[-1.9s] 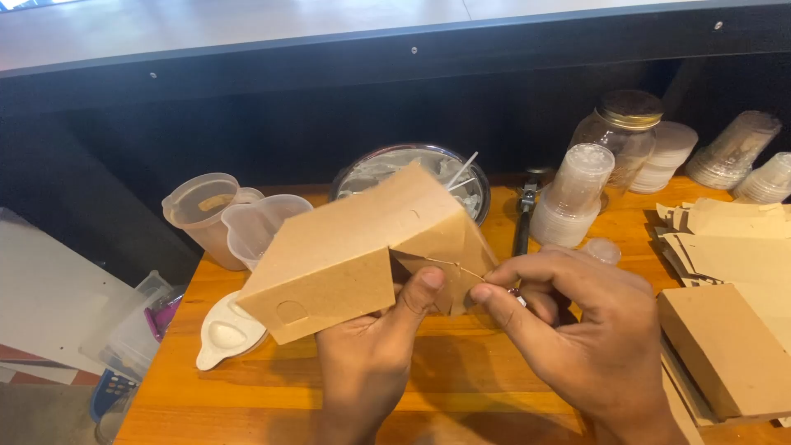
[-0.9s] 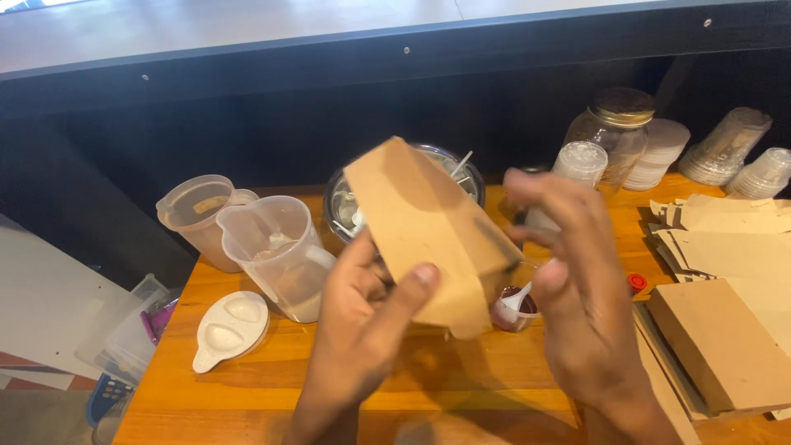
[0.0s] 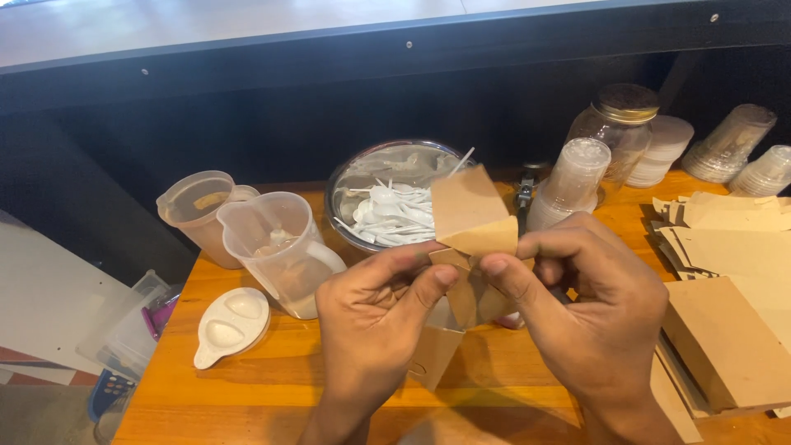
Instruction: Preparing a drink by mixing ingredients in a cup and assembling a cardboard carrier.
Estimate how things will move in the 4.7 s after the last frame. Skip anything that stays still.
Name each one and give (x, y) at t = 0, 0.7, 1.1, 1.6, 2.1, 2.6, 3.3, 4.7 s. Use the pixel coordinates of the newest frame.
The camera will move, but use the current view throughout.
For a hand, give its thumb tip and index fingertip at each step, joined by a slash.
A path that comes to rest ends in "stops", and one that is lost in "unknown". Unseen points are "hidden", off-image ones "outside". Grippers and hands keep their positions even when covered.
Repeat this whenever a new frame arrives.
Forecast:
brown cardboard takeaway box: (467, 253) (451, 266) (440, 261) (371, 366) (359, 404) (321, 412) (359, 397) (274, 408)
white plastic spoon: hidden hidden hidden hidden hidden hidden (357, 412) (299, 434)
left hand: (452, 272)/(448, 252) (446, 263)/(435, 252) (471, 294)/(451, 266) outside outside outside outside outside
right hand: (489, 255)/(511, 259) (489, 268)/(498, 268) (487, 275)/(492, 301) (577, 315)/(591, 331) (422, 201)/(411, 193) (410, 194)/(408, 195) (390, 441)/(373, 408) (619, 280)/(593, 249)

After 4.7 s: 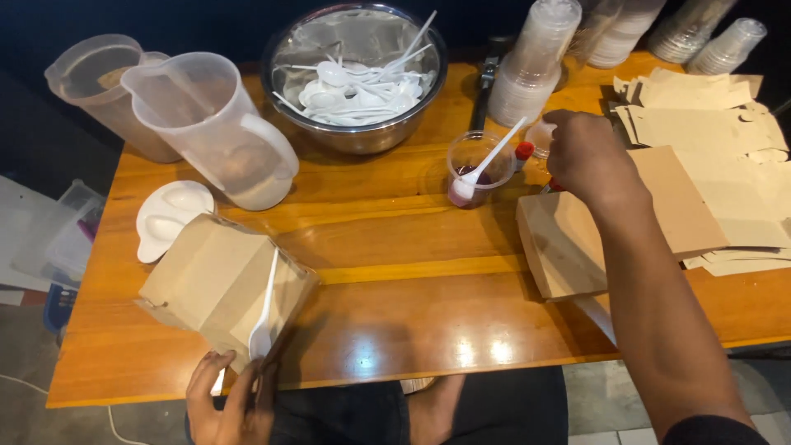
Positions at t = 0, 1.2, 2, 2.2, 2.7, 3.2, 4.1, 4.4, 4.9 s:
small clear portion cup: hidden hidden (664, 50) (544, 200) (401, 265) (390, 278) stops
clear plastic mixing cup: (477, 169) (477, 169) (477, 169) (477, 169) (470, 165) (438, 209) (409, 242) stops
white plastic stirring spoon: (486, 162) (486, 162) (486, 162) (486, 162) (484, 163) (458, 187) (402, 229) (399, 235) (395, 250)
left hand: (266, 357)/(257, 363) (393, 313)/(394, 310) (556, 266)/(530, 235) (548, 295)/(500, 205) (404, 297)/(380, 252) (397, 309)/(372, 267) stops
right hand: (569, 149)/(548, 120) (553, 140)/(553, 77) (701, 52)/(667, 60) (570, 198)/(554, 201) (450, 203)/(495, 134) (422, 240)/(445, 166) (406, 251)/(383, 240) (403, 255)/(378, 247) (399, 262)/(380, 260)

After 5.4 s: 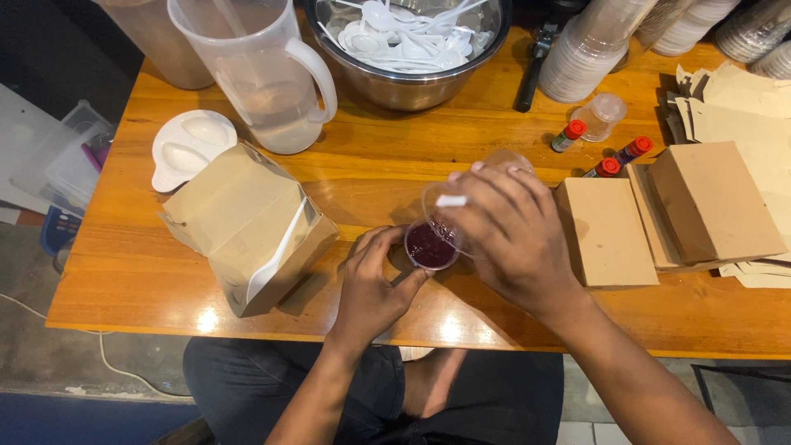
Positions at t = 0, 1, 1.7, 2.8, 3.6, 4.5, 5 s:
small clear portion cup: (431, 246) (439, 249) (439, 241) (424, 252) (427, 250) (444, 266) (448, 267)
clear plastic mixing cup: (472, 201) (515, 146) stops
white plastic stirring spoon: (451, 200) (512, 130) stops
small clear cup lid: hidden hidden hidden (431, 249) (434, 246) (444, 261) (448, 264)
left hand: (429, 271)/(412, 227) (429, 269)/(429, 229) (401, 253)/(411, 226) (431, 284)/(398, 199) (439, 279)/(403, 197) (431, 279)/(427, 254) (430, 275)/(425, 267)
right hand: (461, 218)/(438, 207) (475, 62)/(494, 16) (390, 41)/(368, 10) (426, 278)/(417, 247) (444, 253)/(419, 214) (459, 268)/(463, 240) (471, 273)/(475, 264)

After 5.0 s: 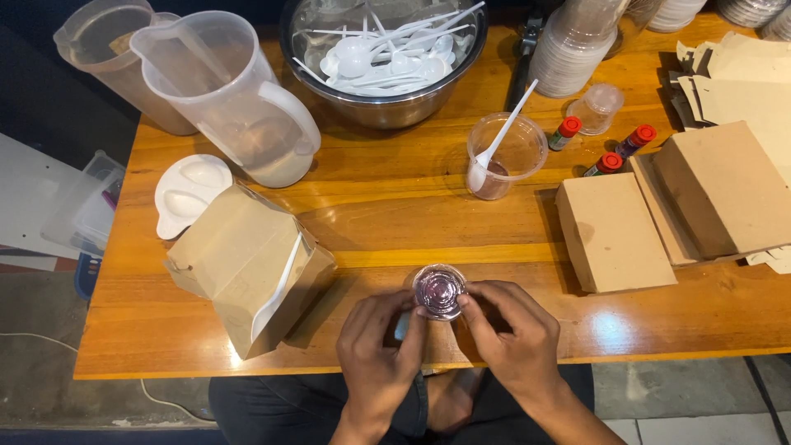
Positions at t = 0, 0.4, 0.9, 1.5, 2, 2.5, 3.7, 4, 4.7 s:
brown cardboard takeaway box: (251, 269) (251, 269) (251, 269) (251, 269) (251, 269) (251, 269) (276, 266) (345, 255) (353, 261)
small clear portion cup: (439, 294) (438, 291) (437, 289) (438, 293) (436, 295) (441, 297) (401, 284) (336, 299) (327, 306)
small clear cup lid: (439, 290) (438, 287) (437, 285) (438, 290) (436, 293) (440, 295) (400, 280) (335, 295) (326, 304)
left hand: (420, 306)/(414, 297) (417, 298)/(413, 294) (421, 297)/(417, 281) (415, 303)/(412, 256) (425, 279)/(422, 268) (422, 267)/(429, 271) (310, 354)/(326, 336) (354, 354)/(365, 339) (349, 354)/(347, 340)
right hand: (464, 297)/(468, 288) (464, 295)/(467, 292) (468, 290)/(464, 272) (465, 292)/(439, 259) (452, 276)/(443, 259) (447, 265)/(436, 269) (422, 310)/(389, 264) (361, 323)/(332, 270) (350, 320)/(327, 282)

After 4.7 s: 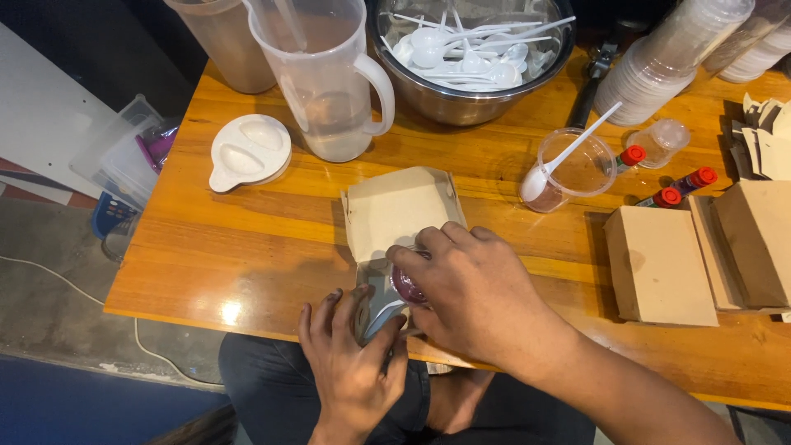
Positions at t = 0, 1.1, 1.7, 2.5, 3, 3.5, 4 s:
brown cardboard takeaway box: (398, 247) (411, 254) (424, 257) (434, 289) (440, 307) (429, 298) (422, 296)
small clear portion cup: (410, 283) (430, 305) (454, 318) (454, 318) hidden hidden hidden
small clear cup lid: (410, 281) (430, 302) (454, 316) (454, 316) hidden hidden hidden
left hand: (400, 336)/(400, 322) (399, 342)/(417, 332) (376, 228)/(320, 180) (367, 311)/(393, 260) (400, 349)/(425, 310) (387, 329)/(422, 305) (382, 327)/(412, 308)
right hand: (415, 303)/(400, 261) (437, 328)/(438, 280) (479, 198)/(489, 129) (512, 301)/(498, 267) (435, 417)/(443, 418) (385, 351)/(402, 366) (383, 348)/(392, 361)

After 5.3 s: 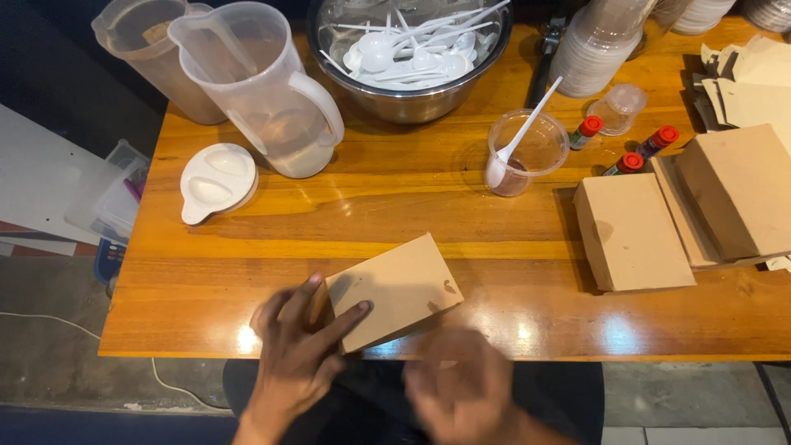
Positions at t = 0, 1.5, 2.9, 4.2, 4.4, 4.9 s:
brown cardboard takeaway box: (389, 292) (782, 199) (723, 193) stops
small red-capped bottle with green label: (585, 131) (585, 131) (565, 115) (579, 104) stops
small red-capped dark bottle: (625, 164) (625, 164) (625, 164) (629, 156) (630, 157) (551, 170)
left hand: (341, 359)/(362, 310) (673, 173)/(658, 151) (413, 229)/(387, 186) (399, 270)/(399, 265) (401, 272)/(400, 266) (404, 276)/(403, 272)
right hand: (417, 371)/(430, 352) (647, 318)/(729, 282) (584, 127)/(567, 104) (596, 160)/(632, 143) (600, 155)/(626, 147) (565, 163)/(544, 152)

